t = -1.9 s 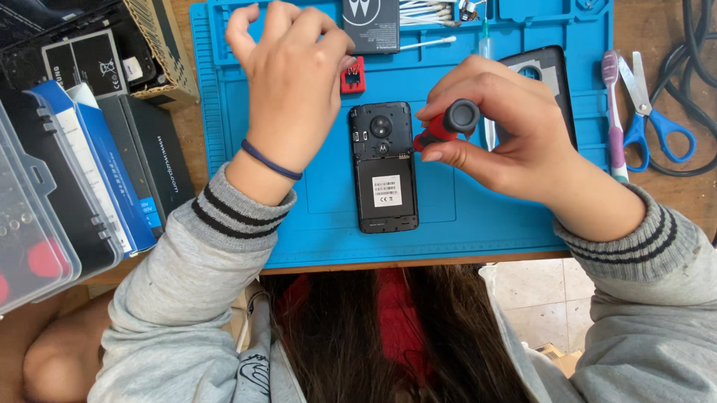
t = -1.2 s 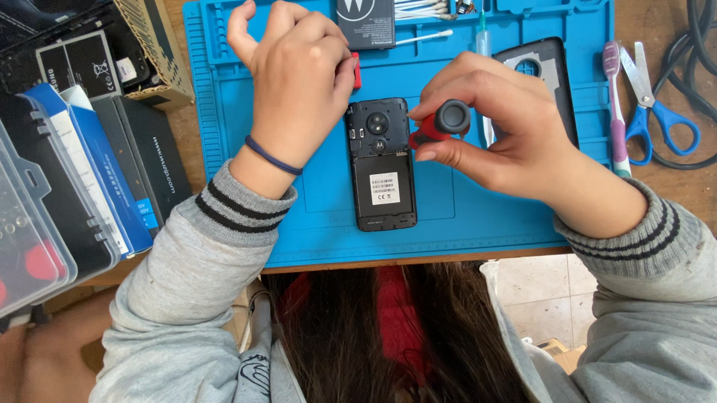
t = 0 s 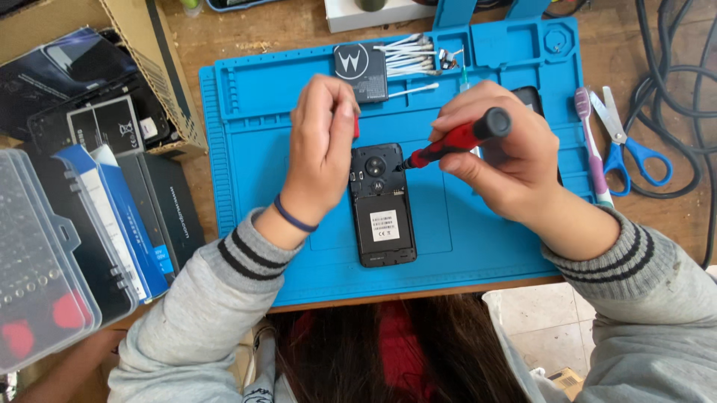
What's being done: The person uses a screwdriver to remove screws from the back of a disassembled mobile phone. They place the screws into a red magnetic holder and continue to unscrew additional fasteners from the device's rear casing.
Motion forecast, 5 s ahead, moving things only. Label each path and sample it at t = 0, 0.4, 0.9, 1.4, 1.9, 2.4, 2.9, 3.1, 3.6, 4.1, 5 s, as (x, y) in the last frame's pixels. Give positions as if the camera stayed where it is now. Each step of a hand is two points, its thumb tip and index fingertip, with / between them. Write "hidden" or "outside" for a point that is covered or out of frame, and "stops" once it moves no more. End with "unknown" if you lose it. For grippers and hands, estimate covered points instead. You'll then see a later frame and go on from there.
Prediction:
red and black precision screwdriver: (453, 142) (507, 162) (530, 141) (518, 146) (515, 141) (509, 124) (457, 161) (457, 159) (488, 88) (467, 90) (492, 96)
tiny phone screw: hidden hidden (408, 146) (404, 153) (402, 152) (398, 134) (397, 135) (396, 135) (396, 136) (397, 158) (396, 134)
left hand: (344, 100)/(352, 118) (391, 141)/(393, 158) (398, 146)/(400, 148) (396, 147)/(399, 153) (395, 147)/(400, 153) (390, 142)/(396, 145) (380, 130)/(383, 132) (379, 130)/(382, 134) (372, 126)/(379, 128) (373, 126)/(378, 130) (386, 147)/(392, 127)
right hand: (443, 161)/(441, 127) (498, 176)/(504, 142) (585, 152)/(585, 116) (565, 162)/(563, 128) (558, 158)/(561, 121) (547, 140)/(549, 102) (443, 180)/(450, 145) (442, 180)/(448, 143) (494, 82)/(515, 49) (476, 87)/(483, 53) (487, 98)/(509, 72)

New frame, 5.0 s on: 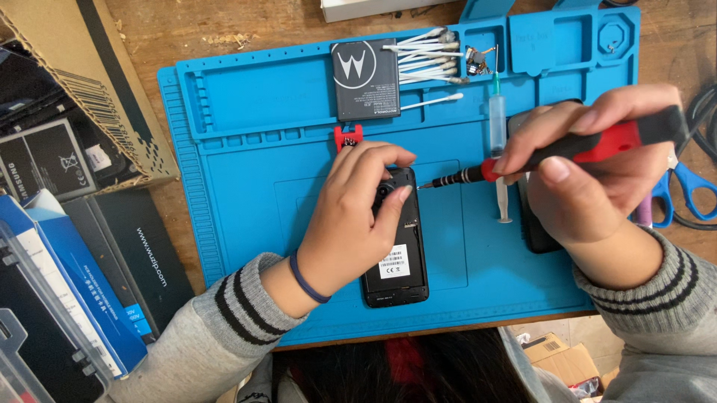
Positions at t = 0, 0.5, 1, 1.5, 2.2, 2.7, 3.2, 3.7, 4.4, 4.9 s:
red and black precision screwdriver: (555, 153) (550, 142) (552, 144) (554, 138) (562, 120) (564, 130) (578, 132) (565, 126) (557, 130) (553, 129)
tiny phone screw: (419, 187) (420, 195) (422, 194) (418, 191) (412, 147) (416, 166) (418, 138) (412, 139) (404, 142) (400, 149)
left hand: (401, 187)/(410, 163) (425, 196)/(418, 196) (425, 197)/(420, 197) (420, 195)/(414, 194) (419, 214)/(416, 204) (420, 214)/(414, 205) (430, 223)/(417, 224) (445, 262)/(430, 259) stops
right hand: (546, 154)/(585, 125) (554, 141)/(583, 111) (555, 141)/(588, 110) (561, 131)/(595, 103) (573, 135)/(621, 81) (572, 137)/(616, 93) (586, 147)/(645, 105) (565, 144)/(615, 109) (559, 144)/(611, 109) (563, 140)/(599, 100)

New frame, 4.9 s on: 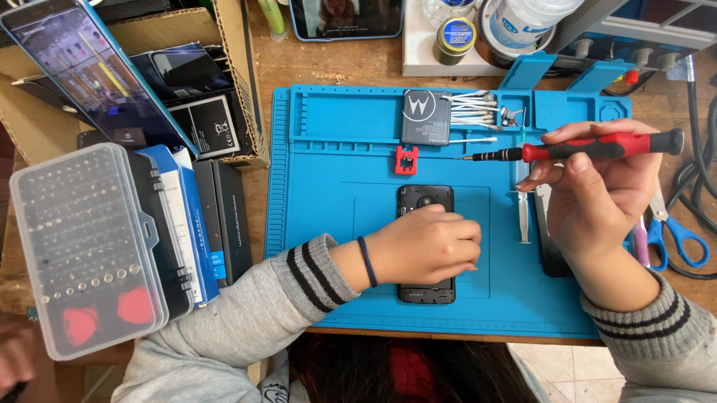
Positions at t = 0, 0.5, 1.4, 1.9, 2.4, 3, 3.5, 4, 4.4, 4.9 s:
tiny phone screw: (456, 158) (457, 162) (454, 169) (454, 170) (454, 172) (457, 172) (458, 171) (457, 174) stops

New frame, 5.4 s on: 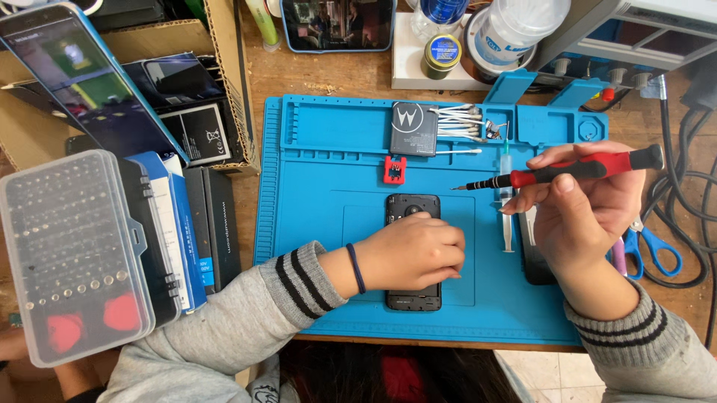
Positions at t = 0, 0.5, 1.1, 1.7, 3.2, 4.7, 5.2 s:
red and black precision screwdriver: (557, 172) (551, 171) (549, 172) (548, 174) (548, 175) (502, 212) (510, 167)
tiny phone screw: (453, 189) (450, 191) (449, 193) (449, 193) (450, 196) hidden (435, 203)
left hand: (457, 273)/(449, 271) (458, 274)/(449, 270) (458, 274)/(450, 270) (458, 274)/(451, 270) (459, 274)/(451, 272) (462, 303)/(465, 285) (461, 306)/(468, 285)
right hand: (563, 180)/(581, 153) (558, 177)/(573, 151) (554, 178)/(572, 151) (555, 178)/(572, 152) (552, 177)/(569, 153) (535, 242)/(505, 196) (523, 170)/(525, 155)

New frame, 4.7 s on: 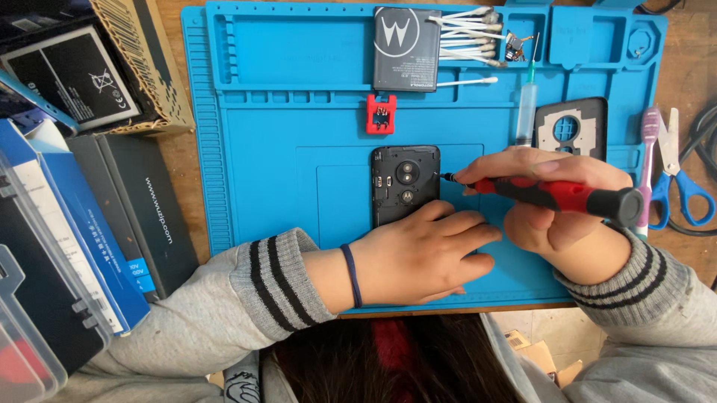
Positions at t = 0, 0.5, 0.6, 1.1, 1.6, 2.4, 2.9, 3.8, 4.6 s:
red and black precision screwdriver: (532, 191) (551, 121) (545, 120) (543, 117) (543, 139) (586, 143) (558, 120) (586, 111) (571, 100)
tiny phone screw: hidden (436, 172) (433, 172) (432, 170) hidden hidden hidden (509, 153) (487, 161)
left hand: (461, 280)/(468, 264) (460, 282)/(470, 261) (460, 283)/(469, 262) (459, 284)/(469, 262) (460, 291)/(473, 264) (494, 286)/(486, 284) (504, 334)/(453, 311) (496, 299)/(452, 286) (496, 294)/(455, 281)
right hand: (577, 235)/(542, 170) (575, 131)/(572, 100) (563, 124)/(562, 96) (560, 121)/(558, 97) (546, 150)/(558, 130) (598, 141)/(590, 113) (567, 122)/(569, 92) (626, 72)/(570, 99) (613, 65)/(553, 92)

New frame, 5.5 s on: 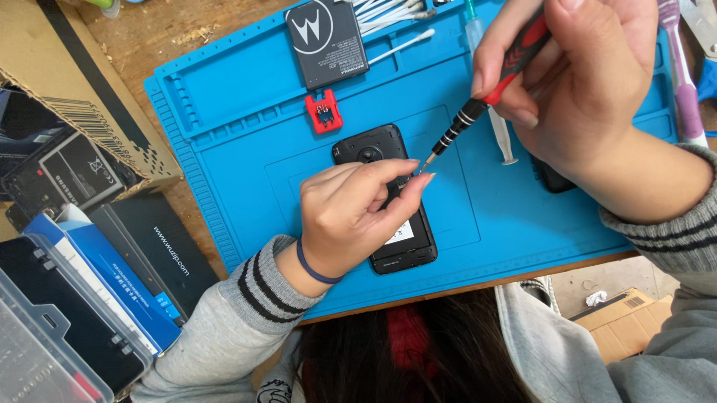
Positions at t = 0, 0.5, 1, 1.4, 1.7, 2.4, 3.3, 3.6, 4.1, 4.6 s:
red and black precision screwdriver: (518, 58) (512, 60) (519, 60) (496, 83) (464, 102) (439, 109) (420, 106) (417, 106) (413, 109) (409, 118)
tiny phone screw: (417, 174) (420, 171) (415, 166) (356, 137) hidden hidden hidden hidden hidden hidden
left hand: (429, 177)/(411, 166) (422, 175)/(414, 175) (447, 224)/(404, 158) (264, 158)/(318, 122) (348, 145)/(353, 121) (360, 155)/(377, 118) (359, 159)/(381, 122) (360, 160)/(381, 124) (364, 161)/(380, 119) (412, 178)/(399, 99)
right hand: (557, 1)/(538, 5) (548, 4)/(526, 27) (564, 9)/(529, 3) (493, 105)/(494, 29) (477, 131)/(486, 61) (433, 144)/(447, 78) (414, 147)/(434, 83) (407, 145)/(428, 92) (402, 140)/(416, 83) (410, 133)/(425, 85)

